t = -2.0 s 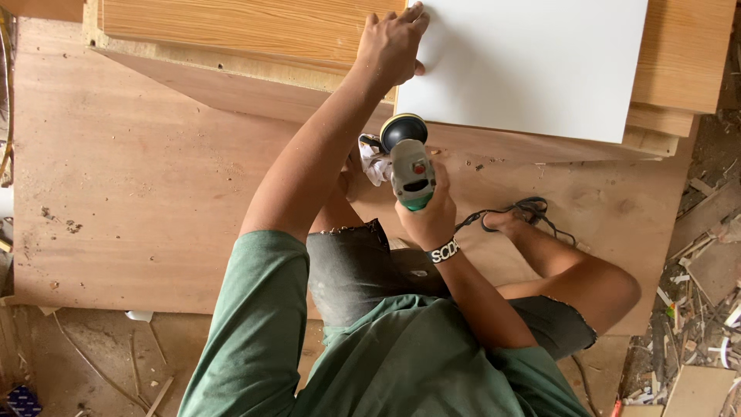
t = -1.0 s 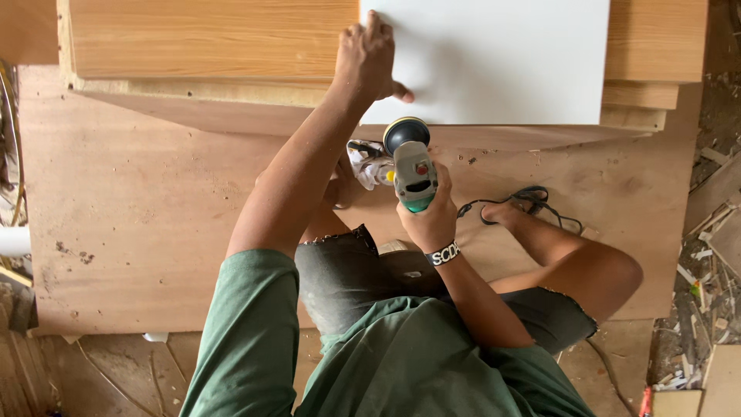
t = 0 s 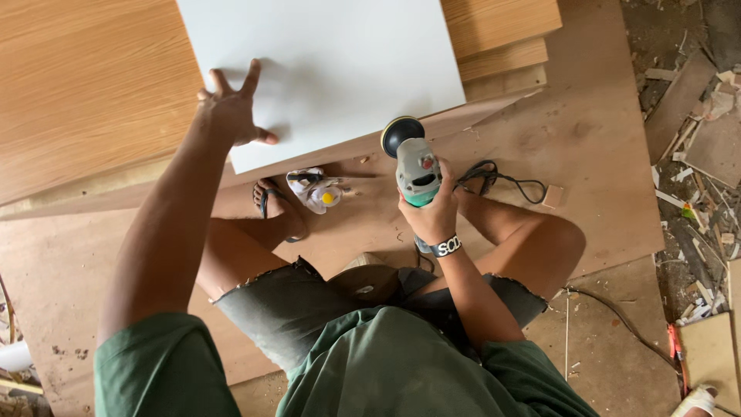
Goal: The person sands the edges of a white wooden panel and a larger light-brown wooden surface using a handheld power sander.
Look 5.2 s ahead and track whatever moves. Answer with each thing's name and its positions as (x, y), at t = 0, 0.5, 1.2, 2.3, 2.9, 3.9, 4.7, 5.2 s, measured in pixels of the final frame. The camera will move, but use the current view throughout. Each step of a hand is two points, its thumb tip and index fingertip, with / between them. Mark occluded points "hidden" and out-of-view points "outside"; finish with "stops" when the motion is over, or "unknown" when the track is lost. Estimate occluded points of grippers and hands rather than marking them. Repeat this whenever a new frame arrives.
green and grey power sander: (417, 171) (473, 157) (368, 196) (284, 204) (385, 174) (380, 184) (262, 207) (289, 202)
white wooden panel: (326, 67) (322, 63) (341, 77) (333, 70) (328, 69) (339, 78) (330, 70) (333, 72)
left hand: (278, 143)/(258, 60) (274, 143)/(256, 63) (270, 133)/(269, 64) (266, 131)/(269, 62) (253, 133)/(260, 66) (255, 123)/(261, 70) (234, 102)/(269, 63) (240, 105)/(266, 66)
right hand: (404, 192)/(439, 158) (451, 179)/(496, 146) (357, 222)/(383, 177) (293, 228)/(295, 184) (376, 201)/(404, 157) (369, 215)/(403, 166) (274, 228)/(271, 186) (297, 225)/(298, 182)

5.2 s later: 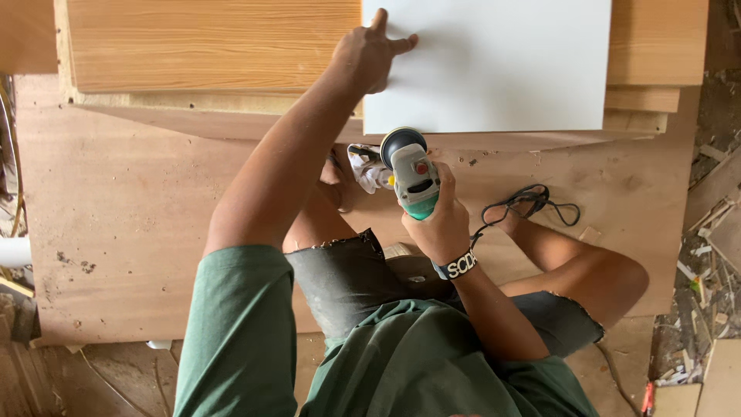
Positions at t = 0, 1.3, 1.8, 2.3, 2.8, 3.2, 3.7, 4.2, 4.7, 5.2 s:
green and grey power sander: (415, 181) (615, 194) (503, 187) (419, 171) (418, 168) (464, 163) (467, 169) (432, 165) (412, 170) (454, 164)
white wooden panel: (485, 65) (478, 43) (514, 59) (507, 53) (508, 52) (508, 54) (508, 56) (500, 48) (501, 50) (503, 54)
left hand: (377, 69)/(417, 38) (411, 86)/(410, 28) (448, 62)/(437, 13) (441, 48)/(441, 4) stops
right hand: (410, 205)/(436, 164) (583, 202)/(646, 185) (478, 207)/(531, 181) (402, 193)/(444, 157) (403, 190)/(442, 154) (443, 186)/(491, 155) (446, 192)/(495, 161) (415, 192)/(456, 153) (401, 196)/(437, 157) (436, 189)/(482, 153)

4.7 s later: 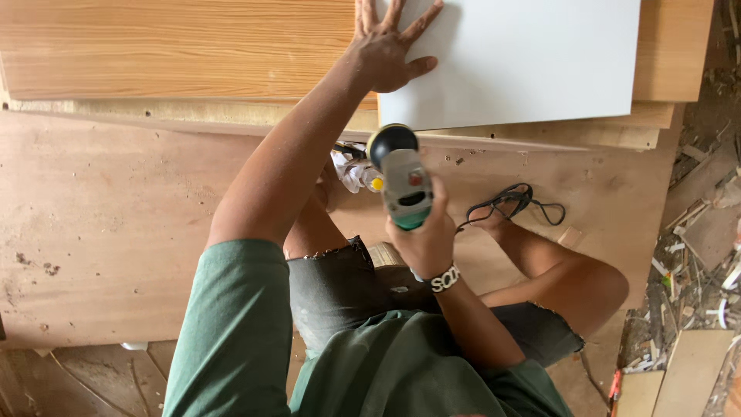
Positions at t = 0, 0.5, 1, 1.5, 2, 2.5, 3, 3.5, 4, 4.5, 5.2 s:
green and grey power sander: (405, 189) (450, 183) (545, 175) (634, 166) (559, 194) (417, 190) (394, 187) (438, 183) (516, 174) (602, 162) (658, 208)
white wooden panel: (506, 60) (505, 66) (501, 49) (503, 28) (502, 60) (509, 55) (509, 55) (512, 55) (508, 42) (502, 21) (512, 31)
left hand: (438, 58)/(439, 3) (440, 61)/(439, 6) (435, 62)/outside (433, 59)/outside (431, 58)/(433, 0) (437, 44)/outside (436, 41)/outside (445, 88)/(443, 1) (437, 94)/outside (432, 90)/outside (579, 112)/(602, 98)
right hand: (392, 215)/(432, 176) (430, 209)/(480, 173) (517, 194)/(578, 164) (600, 178)/(670, 157) (525, 200)/(596, 192) (395, 205)/(444, 188) (378, 201)/(420, 187) (416, 195)/(467, 182) (489, 186)/(547, 171) (564, 173)/(628, 163) (626, 205)/(697, 208)

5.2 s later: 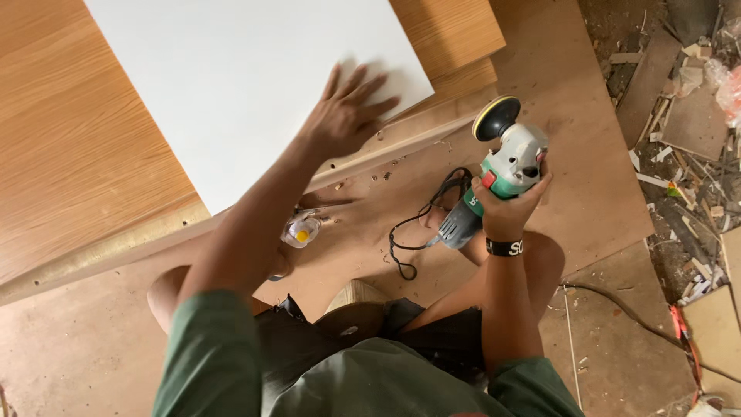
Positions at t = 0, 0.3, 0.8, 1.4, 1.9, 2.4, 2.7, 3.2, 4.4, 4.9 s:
green and grey power sander: (507, 169) (518, 176) (504, 180) (331, 224) (256, 255) (262, 247) (304, 224) (399, 176) (314, 234) (262, 247)
left hand: (382, 122)/(398, 100) (425, 101)/(436, 83) (391, 129)/(402, 96) (213, 208)/(213, 187) (130, 207)/(148, 165) (154, 205)/(146, 167) (228, 214)/(183, 167) (221, 209)/(209, 178) (153, 215)/(127, 182) (129, 209)/(130, 168)
right hand: (478, 179)/(541, 154) (488, 182)/(551, 161) (474, 188)/(535, 165) (318, 249)/(349, 211) (261, 278)/(265, 237) (270, 274)/(274, 228) (299, 248)/(316, 197) (383, 201)/(420, 150) (301, 254)/(334, 224) (255, 268)/(276, 235)

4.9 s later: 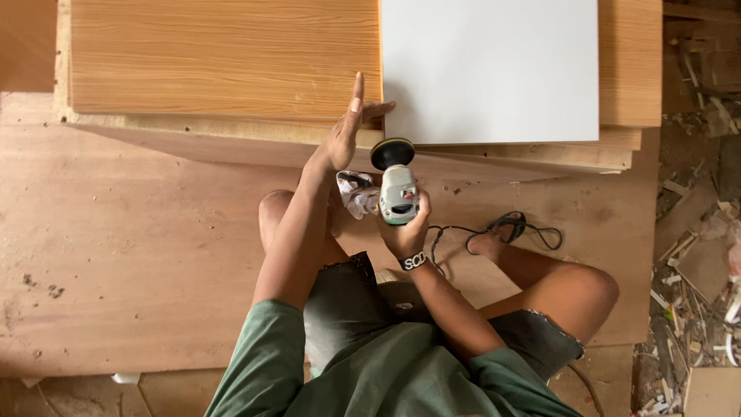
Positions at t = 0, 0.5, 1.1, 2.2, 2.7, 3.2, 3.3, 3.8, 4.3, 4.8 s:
green and grey power sander: (398, 193) (429, 189) (533, 187) (592, 205) (459, 188) (415, 178) (419, 178) (520, 175) (621, 177) (657, 207)
left hand: (355, 104)/(357, 72) (396, 141)/(384, 87) (387, 143)/(399, 121) (483, 145)/(489, 112) (374, 124)/(394, 119) (359, 119)/(388, 117) (362, 118)/(387, 117) (419, 136)/(418, 110) (521, 137)/(534, 110) (592, 134)/(595, 117)
right hand: (377, 209)/(420, 188) (411, 202)/(453, 184) (506, 199)/(560, 184) (565, 214)/(626, 196) (442, 216)/(480, 164) (408, 208)/(435, 153) (409, 204)/(439, 152) (501, 196)/(543, 154) (596, 192)/(651, 165) (629, 211)/(683, 202)

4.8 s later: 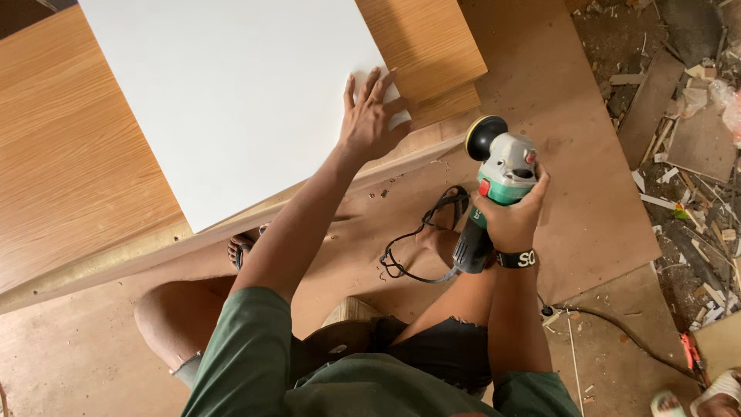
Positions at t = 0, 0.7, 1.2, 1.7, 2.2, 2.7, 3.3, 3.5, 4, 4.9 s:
green and grey power sander: (502, 177) (397, 209) (267, 261) (255, 258) (353, 213) (470, 171) (490, 222) (452, 256) (427, 251) (417, 247)
left hand: (415, 124)/(415, 103) (231, 238)/(237, 223) (179, 258)/(162, 239) (175, 251)/(161, 232) (274, 219)/(274, 193) (367, 166)/(381, 135) (371, 163)/(385, 137) (361, 197)/(375, 167) (325, 147)/(301, 106) (324, 146)/(298, 106)
right hand: (476, 193)/(527, 160) (376, 231)/(423, 190) (269, 287)/(277, 245) (265, 283)/(268, 242) (343, 237)/(371, 197) (443, 189)/(494, 152) (460, 228)/(502, 204) (428, 259)/(466, 229) (416, 258)/(416, 233) (403, 253)/(423, 223)

